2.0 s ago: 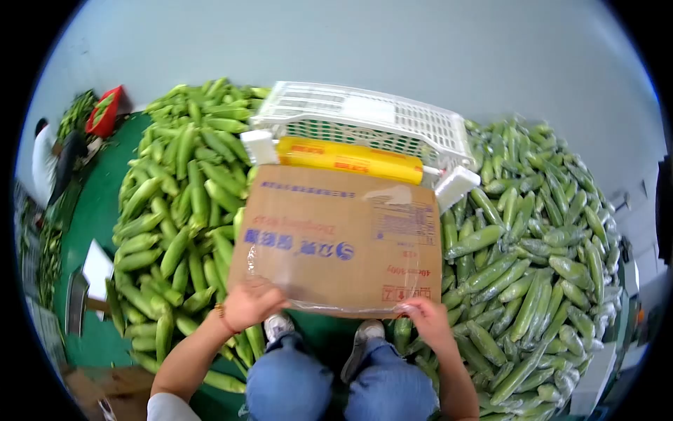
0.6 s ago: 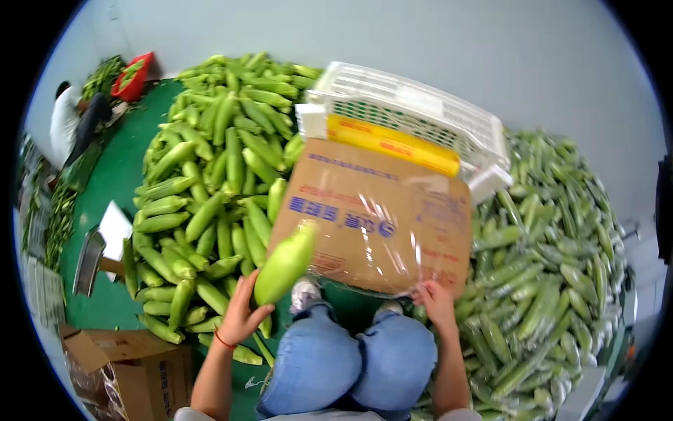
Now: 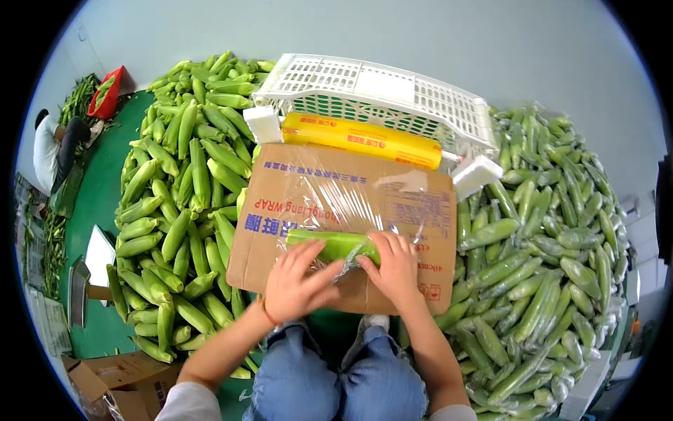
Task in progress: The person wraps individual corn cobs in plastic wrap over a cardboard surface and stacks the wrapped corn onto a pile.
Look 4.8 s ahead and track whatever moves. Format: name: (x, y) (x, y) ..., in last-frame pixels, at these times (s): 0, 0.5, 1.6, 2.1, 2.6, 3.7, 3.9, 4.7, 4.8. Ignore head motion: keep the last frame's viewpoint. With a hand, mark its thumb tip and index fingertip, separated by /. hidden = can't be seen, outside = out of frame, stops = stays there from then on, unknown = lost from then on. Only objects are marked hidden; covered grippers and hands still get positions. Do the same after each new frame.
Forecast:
green corn cob: (334, 247) (339, 238) (336, 216) (388, 305) (354, 275) hidden hidden hidden hidden
green corn cob: (176, 236) (176, 236) (176, 236) (176, 236) (176, 236) (176, 236) (176, 236) (177, 222) (177, 219)
left hand: (333, 286)/(341, 262) (332, 211)/(326, 212) (340, 196)/(347, 162) (375, 248)/(390, 218) (280, 232)/(293, 235) (311, 233)/(310, 200) (314, 183)/(317, 170) (179, 240)/(167, 222) (179, 238)/(167, 220)
right hand: (362, 256)/(374, 235) (357, 234)/(366, 225) (346, 235)/(351, 206) (398, 284)/(362, 301) (381, 298)/(397, 260) (474, 226)/(479, 211) (409, 213)/(409, 207) (409, 306)/(410, 309) (408, 308)/(409, 310)

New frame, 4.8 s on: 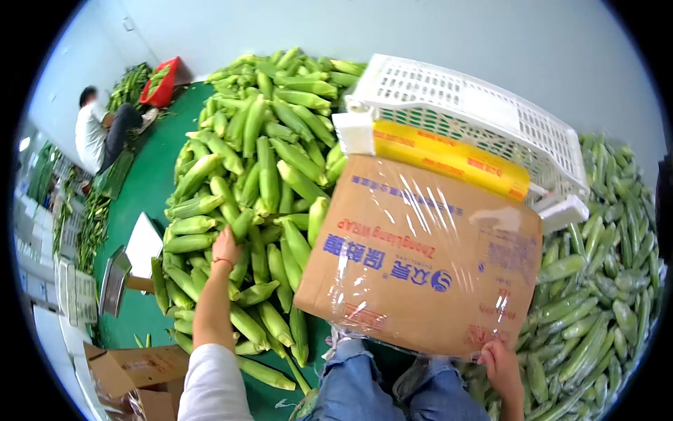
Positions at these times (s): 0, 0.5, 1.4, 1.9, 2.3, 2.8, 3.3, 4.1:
green corn cob: (239, 227) (455, 321) (459, 323) (456, 272) (542, 381) (552, 417) hidden hidden
left hand: (239, 247)/(227, 226) (431, 329)/(459, 311) (423, 345)/(436, 307) (428, 229)/(437, 191) (509, 311)/(518, 255) (591, 275)/(587, 257) unknown
right hand: (485, 353)/(484, 354) (487, 363)/(485, 364) (451, 304)/(457, 307) (433, 291)/(447, 258) (499, 349)/(472, 333) outside/(553, 407) unknown

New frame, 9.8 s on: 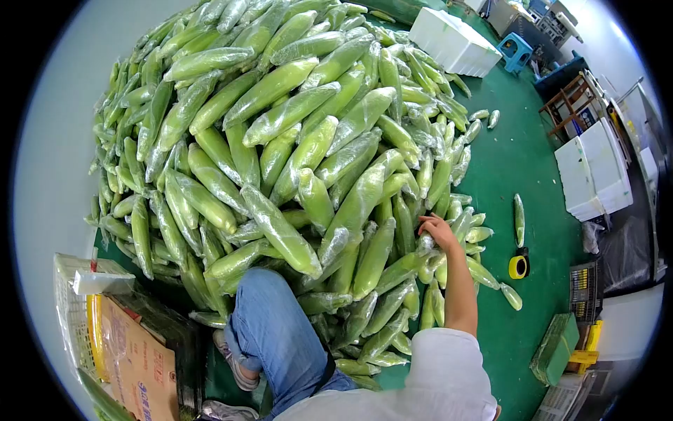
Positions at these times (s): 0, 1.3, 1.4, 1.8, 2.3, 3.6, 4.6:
long plastic-wrapped corn cob: (354, 210) (354, 210) (354, 210) (407, 191) hidden hidden hidden
plastic-wrapped corn cob: (280, 232) (280, 232) (280, 232) (280, 232) (280, 232) (328, 295) hidden
left hand: outside/(121, 420) outside/(120, 415) outside outside outside (126, 418)/(120, 406) outside
right hand: (425, 225)/(422, 232) (401, 231)/(416, 208) (375, 210)/(395, 191) (407, 180)/(436, 176) (337, 218)/(345, 201) (310, 326)/(323, 291) (430, 308)/(429, 312)

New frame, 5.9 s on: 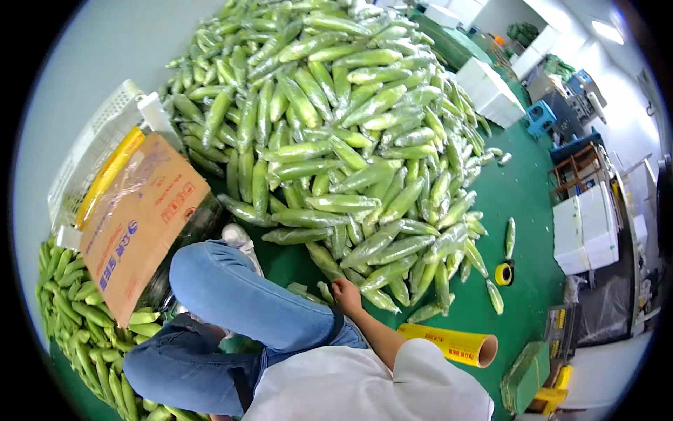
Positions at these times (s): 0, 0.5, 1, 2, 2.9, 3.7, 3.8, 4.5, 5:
left hand: (169, 364)/(168, 358) (148, 353)/(144, 346) (92, 216)/(92, 220) (223, 384)/(224, 387) (121, 334)/(121, 332) (104, 239)/(97, 233) (106, 254)/(94, 244) (165, 355)/(160, 352) (146, 399)/(150, 394)
right hand: (334, 284)/(334, 281) (234, 221)/(239, 223) (138, 148)/(146, 142) (272, 235)/(274, 228) (247, 237)/(246, 233) (154, 177)/(154, 165) (158, 195)/(153, 180) (209, 249)/(214, 249) (215, 256)/(220, 255)

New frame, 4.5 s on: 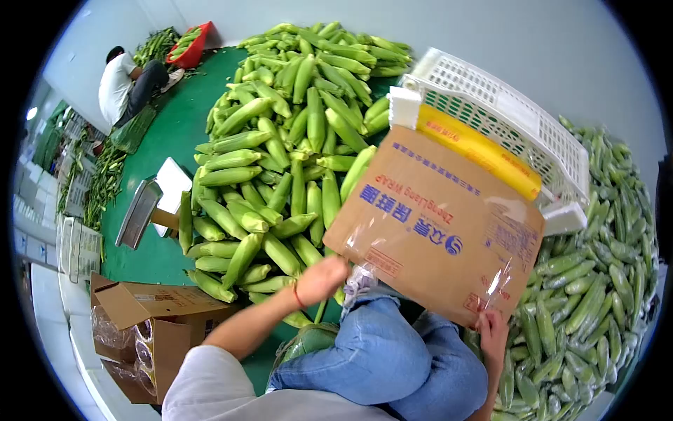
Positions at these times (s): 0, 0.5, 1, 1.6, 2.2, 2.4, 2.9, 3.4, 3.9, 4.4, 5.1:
green corn cob: (247, 217) (247, 213) (463, 274) (444, 250) (454, 255) (453, 250) (442, 314) (465, 265) (471, 287) (538, 388) hidden
left hand: (343, 279)/(346, 274) (244, 208)/(252, 212) (426, 278)/(459, 264) (448, 207)/(442, 209) (447, 247)/(451, 230) (447, 248)/(454, 212) (465, 209)/(472, 180) (467, 185)/(468, 184) (422, 254)/(429, 263) (478, 317)/(509, 304) (392, 201)/(394, 198)
right hand: (484, 317)/(482, 320) (477, 324)/(476, 325) (482, 337)/(481, 334) (472, 250)/(478, 251) (443, 272)/(460, 238) (450, 266)/(468, 233) (449, 338)/(458, 307) (488, 247)/(439, 255) (552, 267)/(552, 243) (538, 376)/(535, 365) (489, 296)/(491, 290)

